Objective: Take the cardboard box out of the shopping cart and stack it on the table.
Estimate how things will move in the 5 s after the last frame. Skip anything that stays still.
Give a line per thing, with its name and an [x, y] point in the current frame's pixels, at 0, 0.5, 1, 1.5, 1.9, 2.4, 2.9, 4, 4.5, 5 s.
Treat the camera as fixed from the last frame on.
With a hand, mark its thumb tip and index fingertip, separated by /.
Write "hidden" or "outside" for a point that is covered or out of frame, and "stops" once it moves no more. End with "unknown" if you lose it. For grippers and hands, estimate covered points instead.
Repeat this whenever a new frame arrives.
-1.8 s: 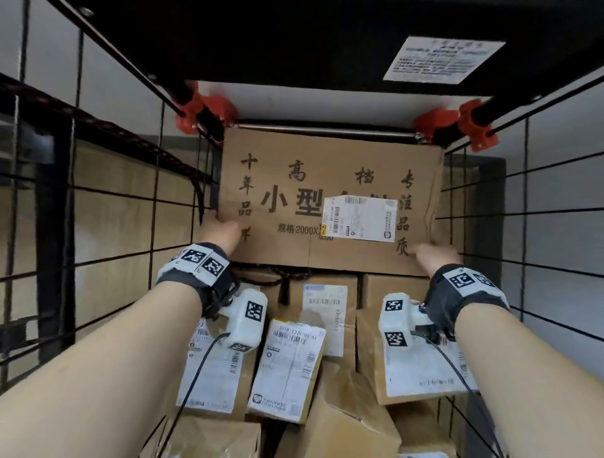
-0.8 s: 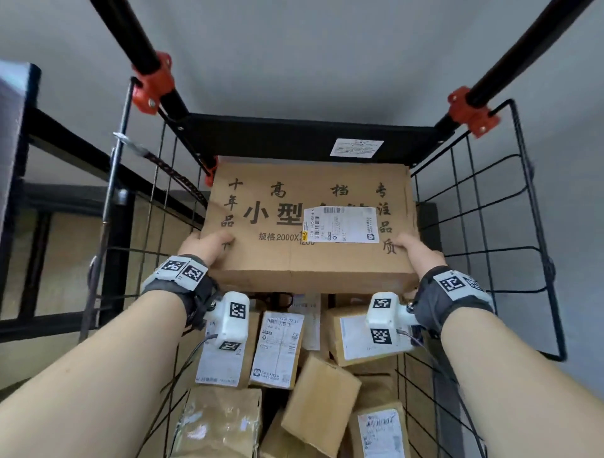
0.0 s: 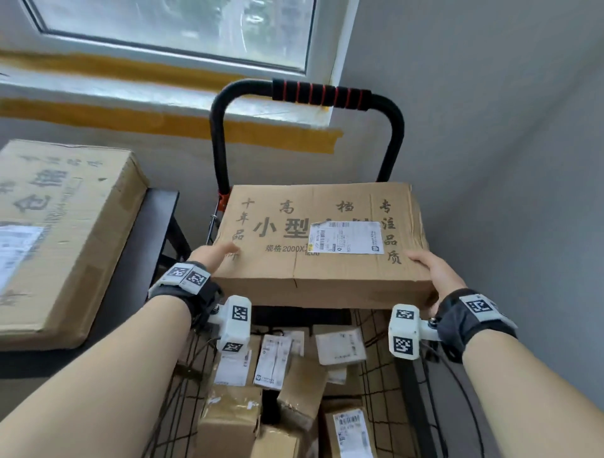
large flat cardboard box with Chinese print: [321, 242] [251, 142] [3, 99] [29, 150] [43, 181] [57, 197] [56, 202] [9, 203] stops
small taped cardboard box with label: [340, 347] [340, 347] [340, 347] [340, 347] [340, 347] [340, 347] [340, 347] [340, 347] [337, 345] [324, 316]
left hand: [237, 247]/[222, 253] [9, 158]/[53, 189] outside outside outside outside outside [296, 289]/[300, 282] [295, 312]/[295, 308] [310, 321]/[306, 324]
right hand: [401, 249]/[400, 263] [334, 226]/[345, 226] outside/[18, 231] outside/[62, 176] outside outside outside/[13, 181] [368, 334]/[362, 329] [353, 351]/[354, 357] [344, 342]/[333, 329]

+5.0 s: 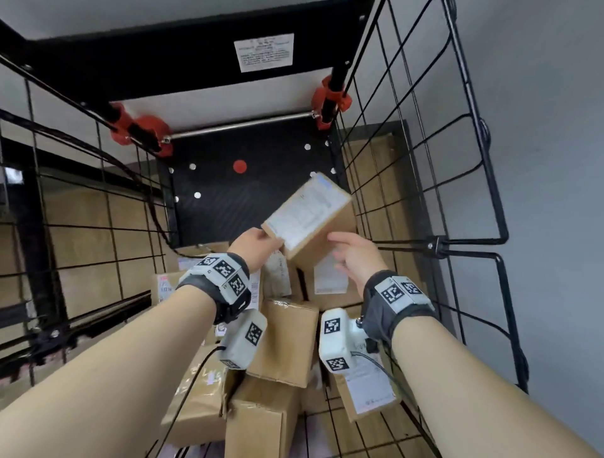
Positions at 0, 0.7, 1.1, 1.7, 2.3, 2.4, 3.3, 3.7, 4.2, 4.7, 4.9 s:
small taped cardboard box with label: [308, 217] [283, 147] stops
wide cardboard box with white label: [332, 279] [328, 257] [322, 251] [317, 175] hidden hidden hidden hidden hidden hidden hidden
left hand: [281, 238]/[277, 240] [302, 225]/[295, 223] [298, 230]/[301, 229] [286, 183]/[285, 146] unknown
right hand: [342, 257]/[322, 239] [347, 258]/[354, 257] [340, 259]/[345, 247] [327, 200]/[342, 204] unknown

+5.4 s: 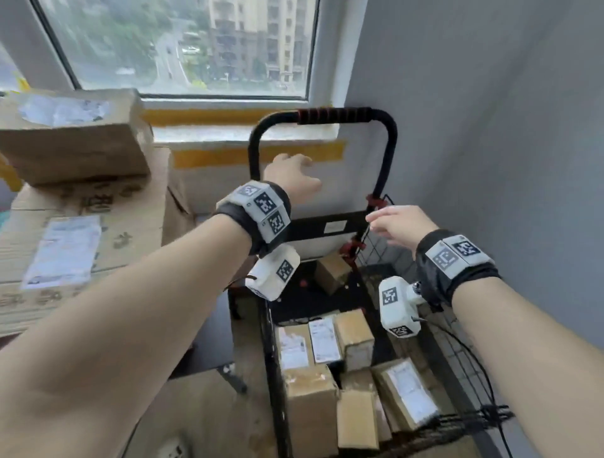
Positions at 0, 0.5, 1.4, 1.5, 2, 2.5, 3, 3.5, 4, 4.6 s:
glossy taped cardboard box with yellow-marked label: [310, 406] [310, 406] [313, 403] [315, 390] [340, 318] [334, 243] [254, 198] [71, 194] [34, 217] [29, 179]
left hand: [318, 180]/[310, 159] [342, 292]/[335, 287] [303, 366]/[294, 373] [304, 355]/[296, 366] [320, 297]/[312, 306] [315, 238]/[312, 240] [217, 171]/[195, 203] outside/[19, 230] outside outside
right hand: [375, 227]/[363, 222] [405, 301]/[398, 304] [328, 370]/[327, 376] [330, 361]/[331, 372] [355, 302]/[357, 307] [356, 268]/[348, 241] [285, 195]/[270, 168] [111, 142]/[64, 132] [111, 174]/[152, 196] [109, 159]/[119, 161]

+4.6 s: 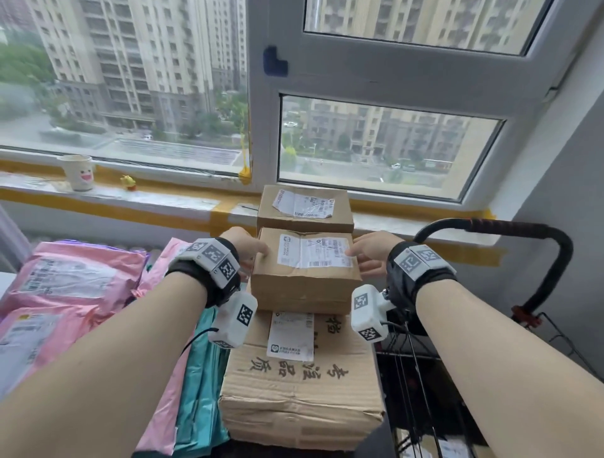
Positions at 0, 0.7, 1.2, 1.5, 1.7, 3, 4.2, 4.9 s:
glossy taped cardboard box with yellow-marked label: [306, 269] [323, 270] stops
left hand: [269, 251]/[259, 251] [385, 217]/[376, 207] [537, 332]/[524, 323] [578, 389]/[563, 383] [552, 441]/[545, 444] outside outside outside/[568, 365]
right hand: [346, 256]/[346, 256] [433, 269]/[423, 270] [597, 384]/[581, 381] outside outside outside outside outside

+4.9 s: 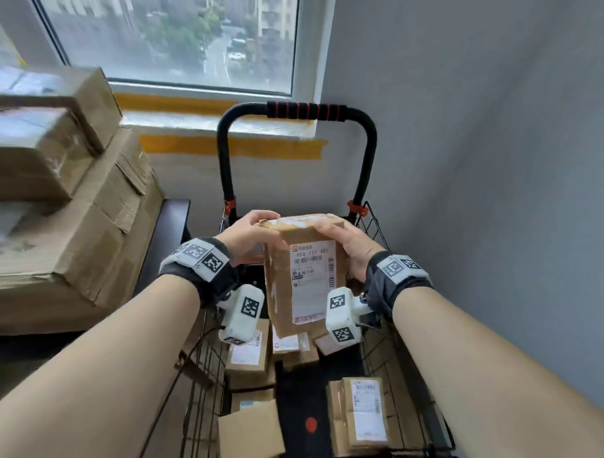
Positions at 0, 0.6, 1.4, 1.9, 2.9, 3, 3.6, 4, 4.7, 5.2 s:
cardboard box with label and torn tape marks: [304, 274] [21, 259] outside outside outside stops
small cardboard box with barcode label: [364, 412] [364, 412] [364, 412] [364, 412] [364, 412] [364, 412] [364, 412] [364, 412] [359, 414] [343, 430]
left hand: [288, 250]/[284, 219] outside outside outside [117, 196]/[138, 178] [181, 210]/[194, 195] [279, 275]/[275, 270] [283, 332]/[285, 332] [319, 371]/[321, 373] [318, 381]/[317, 393]
right hand: [310, 226]/[312, 221] outside/[158, 172] outside outside [211, 242]/[202, 244] [259, 245]/[261, 244] [341, 293]/[339, 296] [336, 334]/[338, 335] [357, 367]/[360, 372] [358, 384]/[359, 392]

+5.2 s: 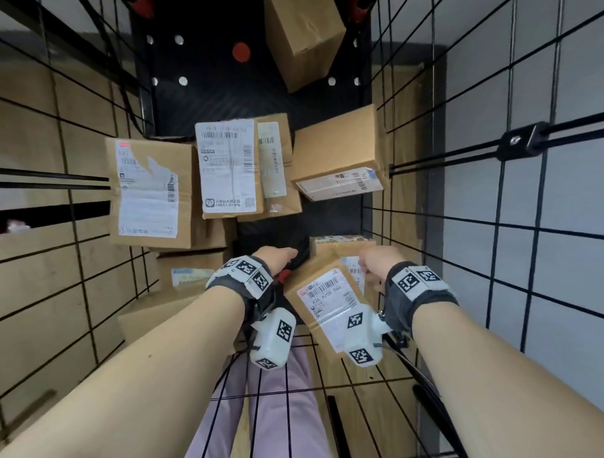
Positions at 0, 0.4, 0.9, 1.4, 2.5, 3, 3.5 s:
small cardboard box with barcode label: [328, 302] [307, 283] [294, 234] hidden hidden hidden hidden
left hand: [297, 251]/[295, 263] [298, 229]/[286, 236] [222, 102]/[239, 153] unknown
right hand: [363, 258]/[362, 261] [313, 250]/[329, 231] [306, 191]/[338, 120] unknown

